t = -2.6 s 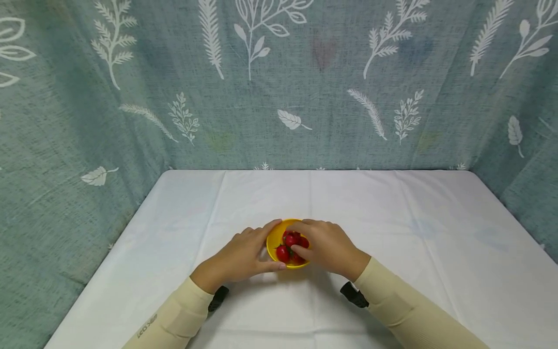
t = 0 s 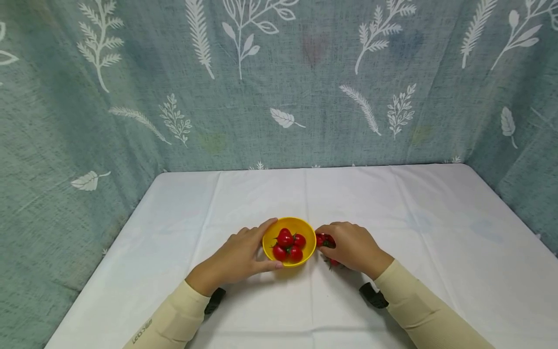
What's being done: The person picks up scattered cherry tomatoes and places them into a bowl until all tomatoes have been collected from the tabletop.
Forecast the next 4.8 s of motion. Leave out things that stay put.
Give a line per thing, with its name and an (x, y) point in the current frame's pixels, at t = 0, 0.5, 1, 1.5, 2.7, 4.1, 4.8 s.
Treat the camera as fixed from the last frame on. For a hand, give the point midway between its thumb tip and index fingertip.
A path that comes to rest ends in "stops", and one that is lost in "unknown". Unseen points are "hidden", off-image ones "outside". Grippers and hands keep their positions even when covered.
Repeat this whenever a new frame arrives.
red cherry tomato: (320, 239) (321, 241) (321, 236) (319, 224) (301, 243) stops
right hand: (306, 243) (307, 244) (309, 239) (307, 228) (290, 246) (318, 226) (325, 244)

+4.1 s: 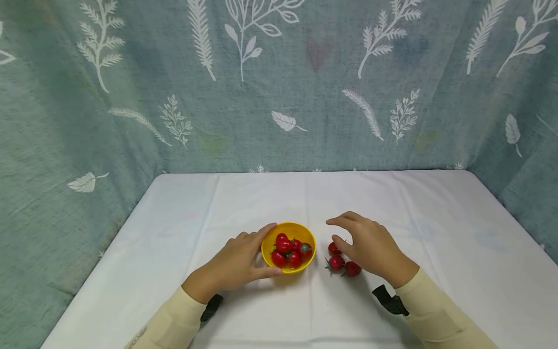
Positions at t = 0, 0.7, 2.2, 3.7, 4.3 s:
red cherry tomato: (335, 249) (337, 248) (305, 239) (291, 243) (290, 243)
right hand: (319, 232) (326, 250) (293, 241) (284, 246) (318, 248)

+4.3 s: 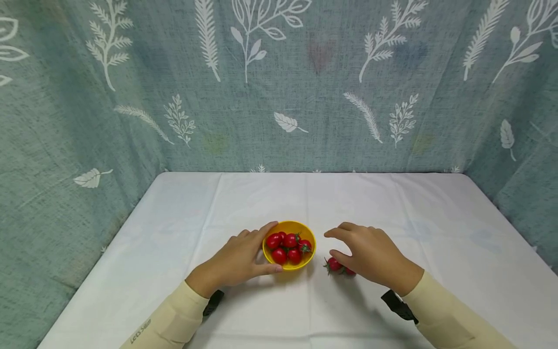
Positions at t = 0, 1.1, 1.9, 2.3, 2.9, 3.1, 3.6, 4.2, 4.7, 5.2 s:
red cherry tomato: (350, 269) (352, 267) (354, 262) (333, 248) (302, 248) (298, 249) (295, 252) (290, 261) stops
right hand: (319, 246) (342, 271) (341, 265) (321, 253) (291, 251) (287, 252) (286, 253) (323, 257) (325, 269) (326, 260)

